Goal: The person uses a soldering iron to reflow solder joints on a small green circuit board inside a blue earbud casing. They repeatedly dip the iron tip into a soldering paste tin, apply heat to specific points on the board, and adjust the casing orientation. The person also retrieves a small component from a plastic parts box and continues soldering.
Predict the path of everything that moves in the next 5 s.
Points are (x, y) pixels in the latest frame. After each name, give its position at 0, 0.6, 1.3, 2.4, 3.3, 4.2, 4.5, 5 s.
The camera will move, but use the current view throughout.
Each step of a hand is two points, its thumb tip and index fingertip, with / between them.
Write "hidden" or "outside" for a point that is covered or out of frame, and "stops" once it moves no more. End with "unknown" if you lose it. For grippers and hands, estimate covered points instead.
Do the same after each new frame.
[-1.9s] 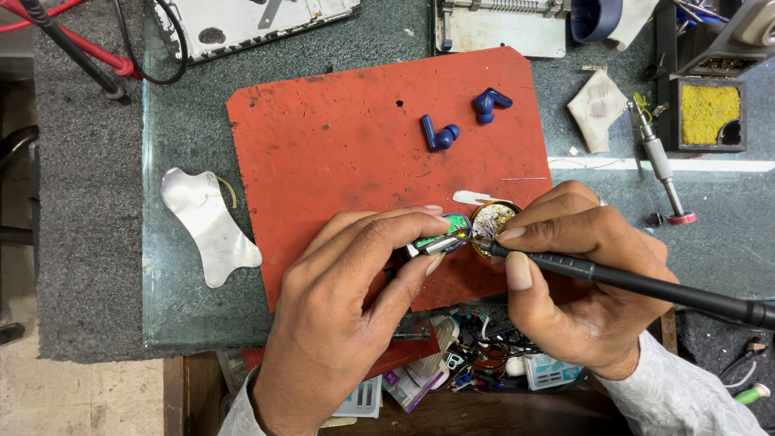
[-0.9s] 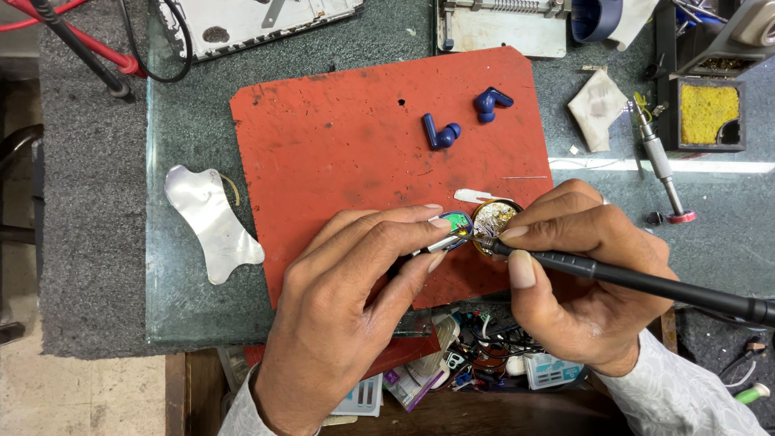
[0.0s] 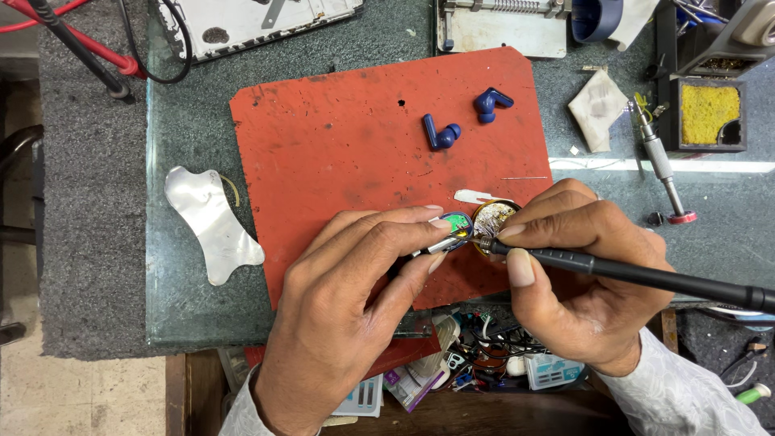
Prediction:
black soldering iron: (621, 271) (620, 275) (644, 253) (621, 272) (621, 276) (615, 285) (617, 285) (619, 280)
right hand: (519, 243)/(530, 230) (517, 246)/(528, 230) (585, 235)/(589, 223) (520, 243)/(526, 226) (524, 245)/(533, 232) (517, 247)/(529, 233) (521, 248)/(538, 235) (526, 243)/(541, 230)

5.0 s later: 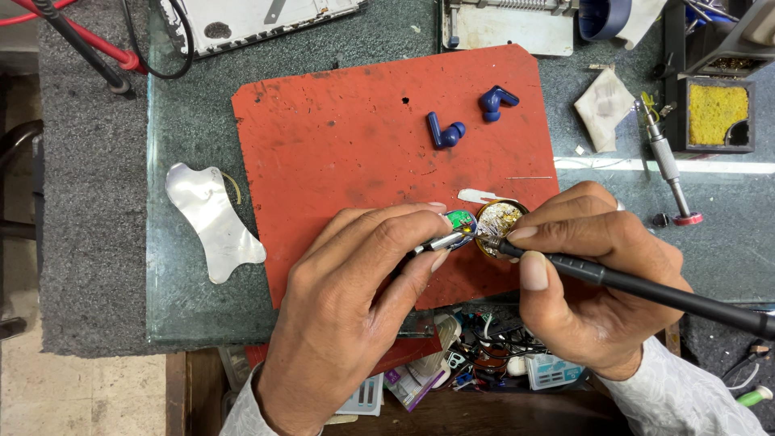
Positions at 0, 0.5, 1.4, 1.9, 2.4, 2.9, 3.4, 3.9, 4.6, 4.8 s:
black soldering iron: (627, 282) (627, 283) (630, 288) (620, 249) (590, 263) (585, 262) (624, 275) (598, 278) (591, 283) (597, 288)
blue earbud case with green circuit board: (451, 233) (451, 234) (451, 235) (407, 221) (411, 231) (410, 228) (411, 225) stops
left hand: (442, 258)/(440, 221) (442, 260)/(440, 222) (441, 260)/(438, 221) (408, 243)/(375, 188) (405, 259)/(395, 223) (406, 256)/(393, 224) (406, 246)/(401, 203) stops
right hand: (531, 244)/(547, 231) (529, 244)/(544, 231) (537, 250)/(550, 235) (520, 215)/(516, 192) (473, 217)/(471, 186) (471, 220)/(469, 186) (525, 242)/(521, 216) (495, 250)/(496, 219) (492, 255)/(490, 225) (499, 259)/(500, 228)

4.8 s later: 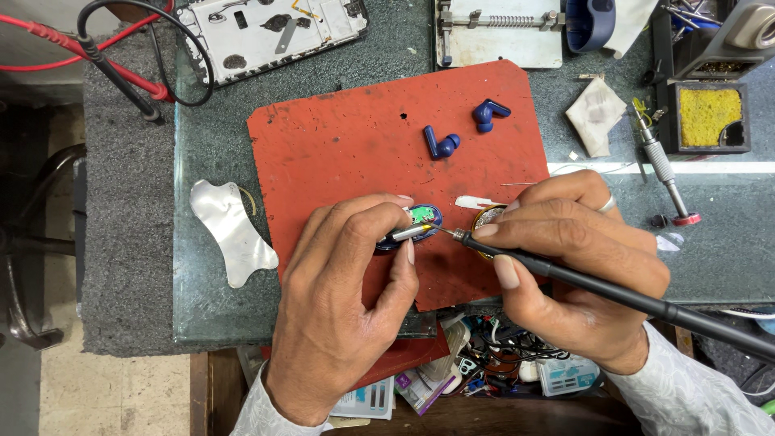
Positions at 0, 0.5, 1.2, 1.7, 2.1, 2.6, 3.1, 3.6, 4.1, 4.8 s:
black soldering iron: (587, 282) (607, 258) (561, 316) (548, 322) (548, 324) (546, 323) (548, 325) (539, 326) stops
blue earbud case with green circuit board: (414, 224) (414, 220) (427, 213) stops
right hand: (495, 257)/(495, 228) (521, 244)/(529, 225) (483, 280)/(510, 258) (472, 279)/(501, 258) (474, 279)/(502, 260) (469, 279)/(496, 260) stops

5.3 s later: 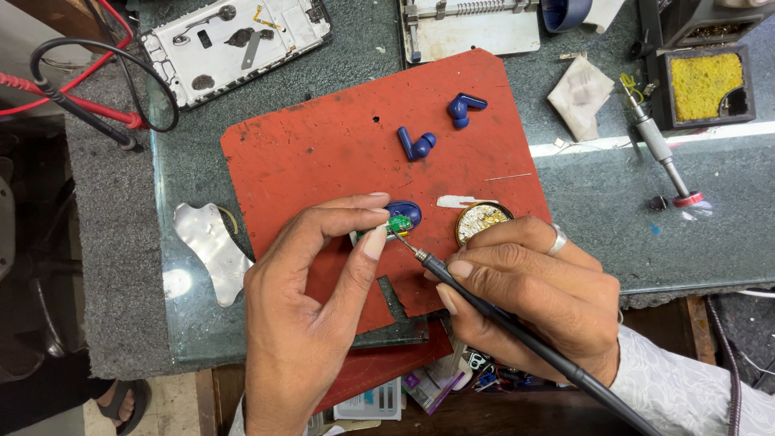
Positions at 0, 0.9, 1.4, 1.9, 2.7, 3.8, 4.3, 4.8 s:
black soldering iron: (516, 331) (514, 330) (518, 334) (541, 321) (547, 289) (535, 277) (539, 281) (553, 270)
blue earbud case with green circuit board: (396, 220) (397, 221) (396, 223) (397, 225) (411, 266) (418, 268) (421, 269) (422, 262)
left hand: (378, 237)/(377, 218) (377, 238)/(376, 220) (378, 238)/(377, 220) (379, 237)/(378, 222) (414, 284)/(395, 240) (425, 284)/(421, 248) (425, 285)/(421, 249) (419, 283)/(408, 243)
right hand: (438, 286)/(463, 270) (441, 287)/(464, 270) (448, 288)/(472, 274) (477, 265)/(486, 248) (465, 270)/(488, 226) (477, 255)/(492, 234) (478, 256)/(494, 239) (492, 247)/(508, 224)

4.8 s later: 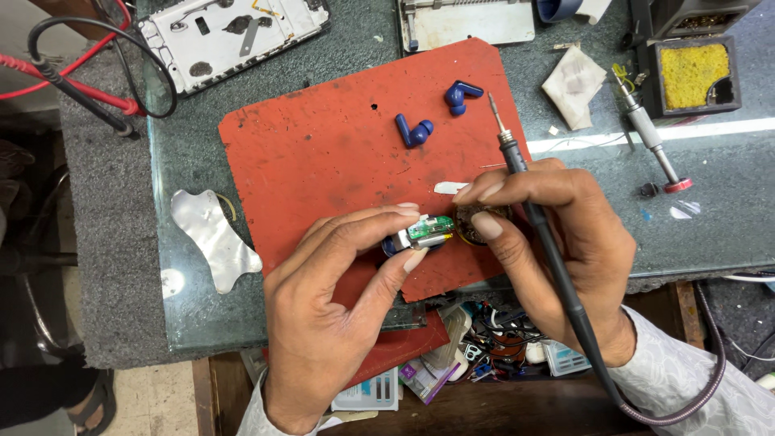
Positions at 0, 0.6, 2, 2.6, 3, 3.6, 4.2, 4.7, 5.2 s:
black soldering iron: (545, 239) (561, 237) outside outside outside hidden hidden hidden hidden
blue earbud case with green circuit board: (419, 234) (393, 210) (379, 214) (381, 198) (383, 194) (379, 191) (360, 203) stops
red booklet: (397, 345) (397, 345) (397, 345) (397, 345) (397, 345) (397, 345) (315, 338) (359, 335) (359, 330)
left hand: (416, 255)/(405, 215) (400, 234)/(369, 210) (388, 235)/(350, 202) (393, 226)/(356, 185) (397, 220)/(366, 180) (376, 221)/(348, 178) outside/(159, 414) (265, 397)/(268, 357) (247, 386)/(261, 365)
right hand: (486, 220)/(502, 195) (499, 211)/(512, 187) outside outside outside (665, 244)/(688, 228) (338, 389)/(271, 387) (407, 370)/(369, 351) (410, 361)/(377, 346)

